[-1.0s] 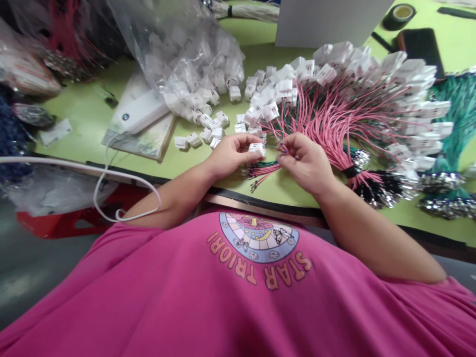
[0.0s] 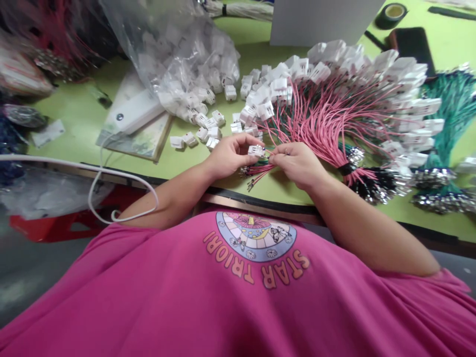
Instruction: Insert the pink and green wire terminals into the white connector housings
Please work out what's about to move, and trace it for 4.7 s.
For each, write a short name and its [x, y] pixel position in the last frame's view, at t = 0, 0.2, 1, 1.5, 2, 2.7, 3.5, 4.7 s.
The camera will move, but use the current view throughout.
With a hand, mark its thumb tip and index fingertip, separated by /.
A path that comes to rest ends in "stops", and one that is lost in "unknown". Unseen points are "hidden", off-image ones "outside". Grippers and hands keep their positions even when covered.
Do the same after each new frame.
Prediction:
white connector housing: [256, 151] [257, 155] [254, 150] [257, 152] [247, 140] [247, 146] hidden hidden
white connector housing: [212, 143] [212, 143] [212, 143] [212, 143] [212, 143] [218, 146] [250, 150] [255, 156]
bunch of pink and green wires with metal terminals: [268, 164] [268, 165] [267, 163] [266, 165] [257, 165] [261, 168] [266, 164] [264, 166]
left hand: [265, 163]/[261, 147] [266, 169]/[262, 152] [265, 162]/[257, 147] [265, 163]/[259, 151] [255, 150]/[252, 138] [222, 154]/[222, 136] [256, 157]/[257, 144] [263, 162]/[263, 155]
right hand: [270, 160]/[272, 166] [268, 160]/[270, 166] [271, 154]/[274, 162] [267, 155]/[269, 164] [267, 164]/[262, 167] [268, 160]/[264, 161] [272, 152]/[272, 155] [268, 158]/[270, 164]

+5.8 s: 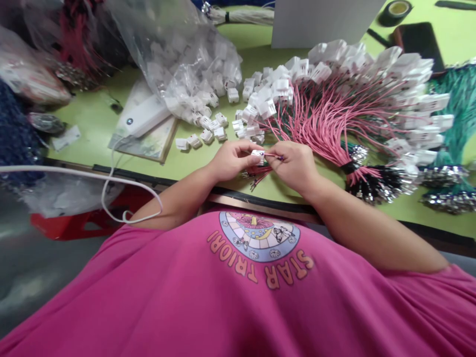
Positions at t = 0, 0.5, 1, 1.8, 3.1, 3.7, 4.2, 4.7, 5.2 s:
white connector housing: [257, 157] [258, 156] [252, 149] [257, 153] [248, 147] hidden hidden hidden hidden
white connector housing: [219, 133] [219, 133] [219, 133] [219, 133] [219, 120] [244, 149] [253, 150] [260, 155] [263, 155]
left hand: [266, 159]/[263, 153] [265, 161]/[264, 154] [258, 149]/[256, 143] [265, 161]/[259, 150] [223, 140]/[226, 135] [254, 153]/[252, 145] [263, 158]/[257, 145] [264, 163]/[265, 156] [267, 162]/[265, 153]
right hand: [270, 157]/[264, 160] [269, 156]/[266, 160] [277, 156]/[270, 157] [267, 160]/[266, 167] [271, 161]/[265, 161] [272, 154]/[269, 158] [275, 151]/[276, 159] [273, 152]/[281, 161] [273, 154]/[270, 160]

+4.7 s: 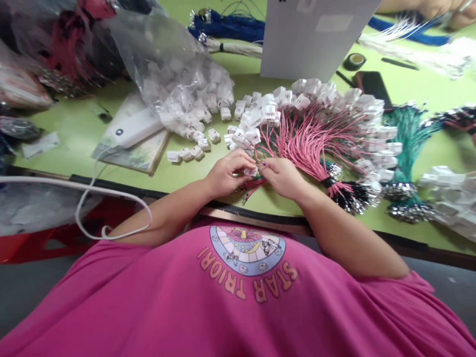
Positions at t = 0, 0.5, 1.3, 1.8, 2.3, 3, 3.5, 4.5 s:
white connector housing: [251, 171] [254, 171] [246, 163] [245, 163] [248, 166] [250, 167] [248, 147] [241, 164]
white connector housing: [197, 153] [197, 153] [197, 153] [197, 153] [197, 153] [197, 153] [197, 153] [210, 151]
bunch of pink and green wires with metal terminals: [259, 179] [259, 178] [257, 178] [257, 177] [255, 180] [254, 179] [249, 181] [254, 184]
left hand: [254, 178]/[255, 171] [257, 177]/[255, 168] [251, 170]/[244, 158] [253, 170]/[244, 159] [255, 174]/[247, 164] [256, 174]/[250, 166] [249, 154]/[253, 146] [220, 155]/[224, 147]
right hand: [262, 167]/[270, 175] [262, 169]/[260, 174] [261, 171]/[253, 172] [263, 169]/[257, 174] [260, 171]/[258, 179] [258, 172]/[255, 177] [255, 176]/[248, 174] [259, 174]/[255, 175]

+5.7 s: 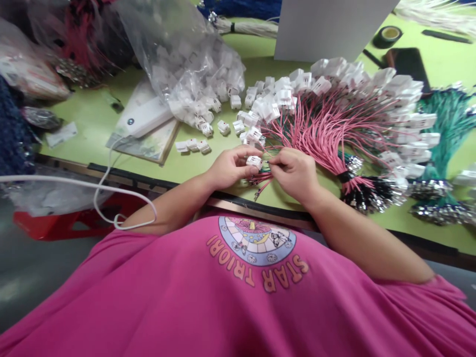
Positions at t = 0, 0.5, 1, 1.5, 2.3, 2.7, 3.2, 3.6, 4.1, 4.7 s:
white connector housing: [254, 162] [257, 165] [253, 155] [252, 152] [252, 155] [252, 156] [255, 158] [254, 157] [256, 159] [253, 134]
bunch of pink and green wires with metal terminals: [266, 173] [265, 175] [266, 170] [262, 174] [273, 198] [271, 177] [280, 161] [285, 160] [277, 162] [277, 166]
left hand: [260, 171]/[261, 158] [264, 173]/[264, 163] [260, 164]/[260, 151] [258, 161]/[256, 149] [257, 163]/[256, 150] [259, 163]/[256, 150] [260, 163]/[258, 151] [260, 162]/[257, 151] [265, 168]/[258, 155] [253, 148]/[251, 136]
right hand: [274, 163]/[270, 171] [269, 163]/[264, 171] [273, 160]/[265, 162] [268, 178]/[267, 180] [281, 195]/[277, 199] [269, 182]/[263, 184] [277, 165]/[283, 171] [276, 164]/[280, 167] [272, 165]/[275, 170] [275, 165]/[264, 165]

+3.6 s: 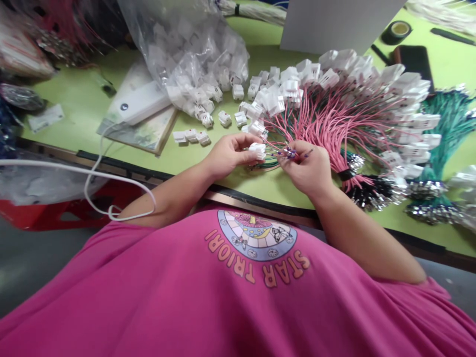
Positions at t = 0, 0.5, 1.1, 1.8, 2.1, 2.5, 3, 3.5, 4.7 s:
white connector housing: [257, 151] [259, 153] [257, 126] [259, 125] [259, 125] hidden hidden hidden hidden
white connector housing: [225, 118] [225, 118] [226, 119] [227, 119] [242, 135] [257, 149] [258, 148] [261, 152] [258, 144]
bunch of pink and green wires with metal terminals: [289, 155] [280, 157] [280, 161] [274, 170] [288, 160] [300, 154] [296, 152] [293, 152] [292, 158]
left hand: [264, 156]/[260, 145] [268, 162]/[261, 149] [255, 142]/[254, 128] [224, 132]/[227, 119] [245, 147]/[239, 128] [263, 164]/[261, 137] [266, 165]/[262, 144] [267, 167]/[266, 150] [267, 154]/[261, 141]
right hand: [279, 159]/[284, 162] [275, 160]/[278, 165] [278, 160]/[266, 159] [274, 167]/[265, 167] [274, 156]/[273, 159] [281, 152]/[281, 156] [280, 151]/[282, 159] [278, 151]/[283, 161] [279, 155]/[280, 161]

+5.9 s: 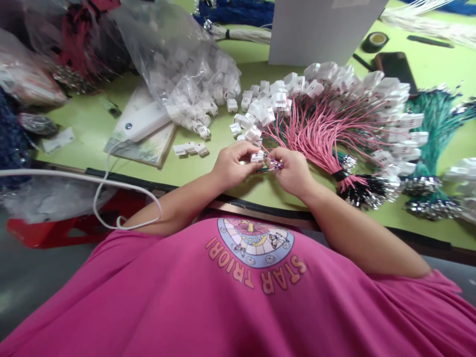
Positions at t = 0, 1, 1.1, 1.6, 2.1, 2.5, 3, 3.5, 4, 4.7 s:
white connector housing: [257, 157] [245, 152] [245, 152] hidden hidden hidden hidden hidden hidden hidden
white connector housing: [202, 150] [203, 147] [214, 150] [256, 157] [258, 161] [260, 161] [254, 156] [254, 155] [254, 153] [259, 159]
bunch of pink and green wires with metal terminals: [275, 165] [268, 170] [274, 167] [290, 156] [282, 160] [280, 161] [283, 157] [287, 162] [282, 167] [275, 168]
left hand: [265, 166]/[261, 155] [207, 154]/[208, 145] [217, 159]/[217, 146] [260, 164]/[265, 150] [262, 169]/[262, 158] [265, 170]/[266, 161] [262, 164]/[258, 150] [261, 163]/[257, 149] [260, 160]/[259, 147] [264, 167]/[262, 154]
right hand: [267, 163]/[267, 166] [266, 165]/[262, 165] [267, 162]/[264, 164] [273, 157]/[274, 158] [269, 159]/[269, 163] [270, 161]/[270, 168] [268, 163]/[272, 155] [274, 160]/[272, 163] [271, 163]/[271, 167] [267, 166]/[263, 167]

